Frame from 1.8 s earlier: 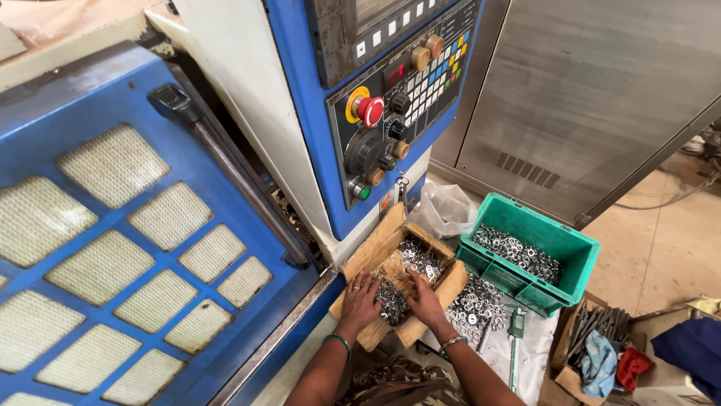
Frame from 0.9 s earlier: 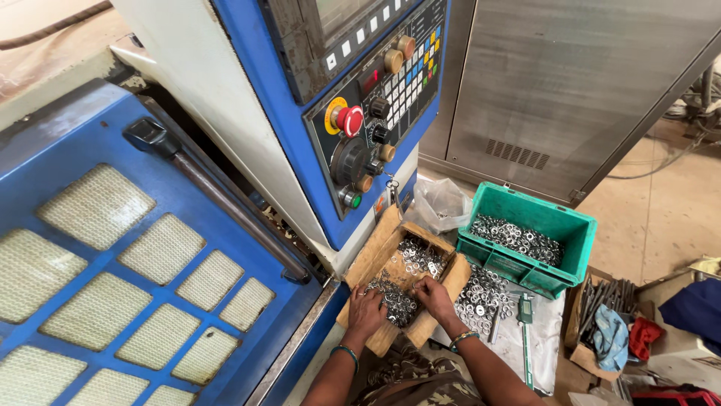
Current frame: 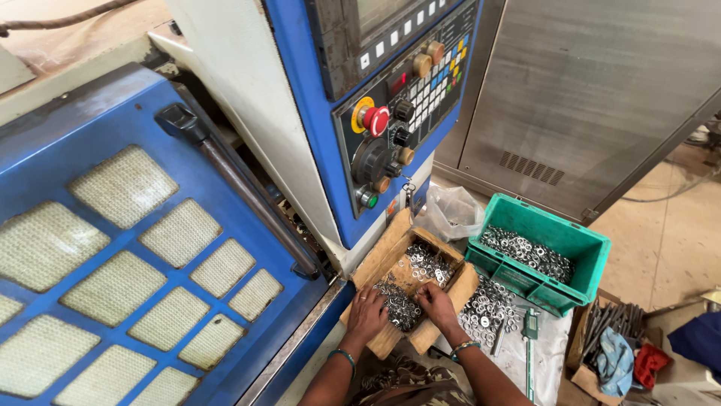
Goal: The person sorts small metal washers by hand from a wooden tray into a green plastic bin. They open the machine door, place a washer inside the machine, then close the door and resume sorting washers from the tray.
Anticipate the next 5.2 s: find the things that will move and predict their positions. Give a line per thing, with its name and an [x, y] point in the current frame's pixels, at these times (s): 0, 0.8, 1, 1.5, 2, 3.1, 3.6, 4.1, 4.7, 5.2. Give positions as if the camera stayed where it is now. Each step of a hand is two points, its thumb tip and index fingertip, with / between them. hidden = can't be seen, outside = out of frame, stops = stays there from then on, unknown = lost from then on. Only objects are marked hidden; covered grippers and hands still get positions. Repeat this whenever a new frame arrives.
blue sliding machine door: [118, 265] [61, 327] [61, 336] [55, 353] [24, 350] [51, 314] [24, 350] [30, 332] [23, 352] [14, 364]
small metal washer: hidden [405, 284] [376, 279] [318, 262] [271, 222] [279, 206] [271, 215] [245, 214] [241, 226] [234, 226]
left hand: [386, 309]/[385, 296] [282, 218]/[272, 216] [289, 223]/[284, 223] [290, 238]/[288, 239] [290, 261]/[278, 256] [180, 275]/[163, 265] [176, 279]/[154, 265] [177, 282]/[154, 268] [180, 288]/[150, 273] [178, 285]/[141, 277]
right hand: [414, 295]/[420, 291] [401, 283]/[403, 278] [376, 284]/[375, 280] [321, 278]/[321, 265] [256, 237]/[265, 221] [265, 223]/[280, 204] [265, 229]/[273, 215] [249, 220]/[246, 212] [249, 225]/[242, 221] [243, 230]/[235, 226]

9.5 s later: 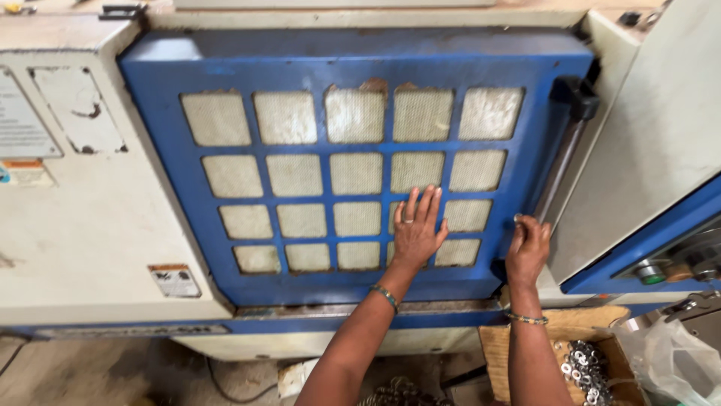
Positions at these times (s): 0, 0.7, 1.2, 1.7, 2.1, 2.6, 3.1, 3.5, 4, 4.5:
blue sliding machine door: [355, 178] [342, 179] [325, 169] [306, 166] [266, 179] [240, 194] [227, 198] [228, 192] [231, 208] [233, 215]
small metal washer: [518, 219] [504, 223] [436, 233] [377, 248] [323, 275] [354, 239] [354, 217] [346, 205] stops
left hand: [444, 220]/[437, 190] [434, 222]/[424, 192] [371, 218]/[358, 191] [360, 194]/[346, 172] [330, 174]/[313, 163] [249, 189]/[223, 183] [222, 203]/[189, 200] [228, 209]/[194, 208] [227, 229]/[190, 225] [219, 250]/[216, 227]
right hand: [520, 224]/[522, 217] [506, 231]/[508, 224] [437, 237]/[440, 230] [377, 251]/[377, 244] [320, 283]/[323, 274] [359, 245]/[356, 242] [358, 217]/[357, 216] [345, 205]/[348, 201] stops

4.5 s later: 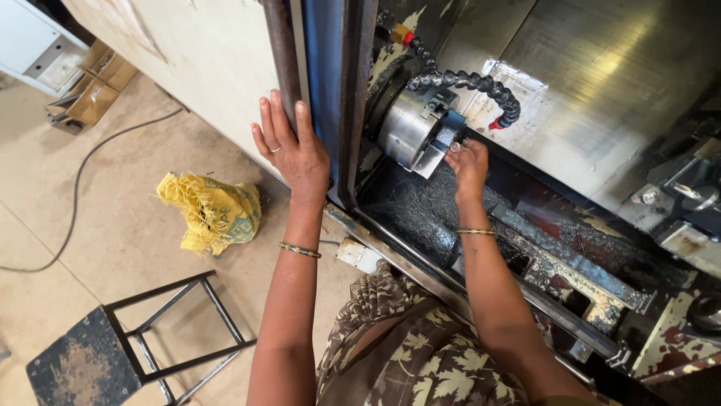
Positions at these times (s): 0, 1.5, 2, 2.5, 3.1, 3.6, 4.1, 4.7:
right hand: [459, 147]/[464, 142] [452, 148]/[452, 149] [453, 150]/[452, 153] [456, 151]/[453, 152] [455, 150]/[454, 152] [453, 150]/[453, 151] [452, 149]/[455, 148] [447, 164]/[454, 146]

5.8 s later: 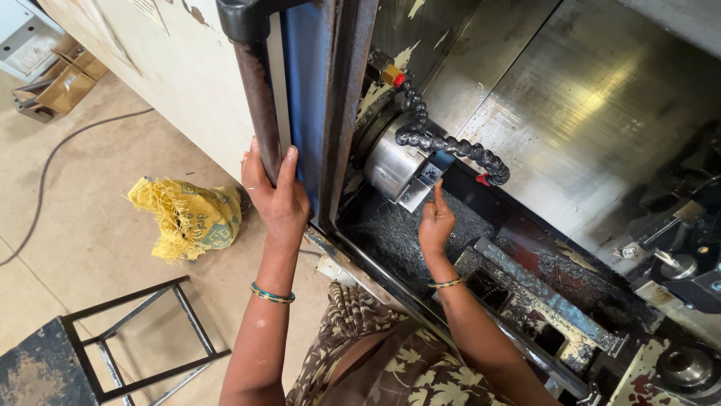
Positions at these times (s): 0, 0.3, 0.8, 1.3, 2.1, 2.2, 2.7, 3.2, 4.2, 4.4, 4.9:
blue sliding machine door: [304, 111] [303, 123] [291, 171] [285, 206] outside outside outside outside hidden hidden hidden
left hand: [282, 174]/[293, 148] [282, 176]/[288, 150] [291, 170]/[275, 153] [326, 200]/[310, 182] [542, 404]/[545, 382] outside outside outside outside outside outside
right hand: [430, 204]/[438, 181] [429, 205]/[439, 182] [422, 206]/[438, 177] [445, 220]/[467, 199] outside outside outside outside outside outside outside

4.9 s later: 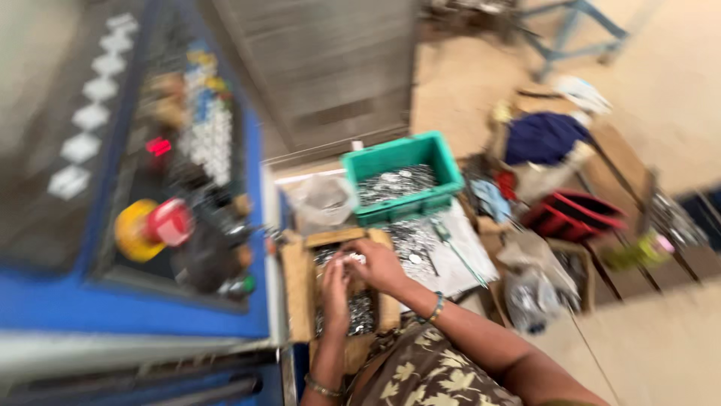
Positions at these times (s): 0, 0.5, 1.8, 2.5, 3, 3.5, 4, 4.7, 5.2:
small metal washer: [354, 258] [366, 241] [355, 239] [363, 243] [366, 244] [401, 212] hidden hidden hidden
left hand: [336, 264]/[343, 254] [357, 246]/[364, 237] [342, 238]/[353, 233] [342, 236]/[358, 231] [354, 245]/[366, 237] [340, 262]/[347, 265] [320, 286]/[318, 275] [327, 303]/[326, 295] [325, 298]/[327, 295]
right hand: [347, 259]/[348, 247] [368, 240]/[368, 234] [359, 236]/[364, 231] [362, 237]/[362, 228] [369, 243]/[368, 237] [399, 211]/[400, 201] [381, 200]/[378, 188] [363, 285]/[351, 281] [357, 288]/[357, 283]

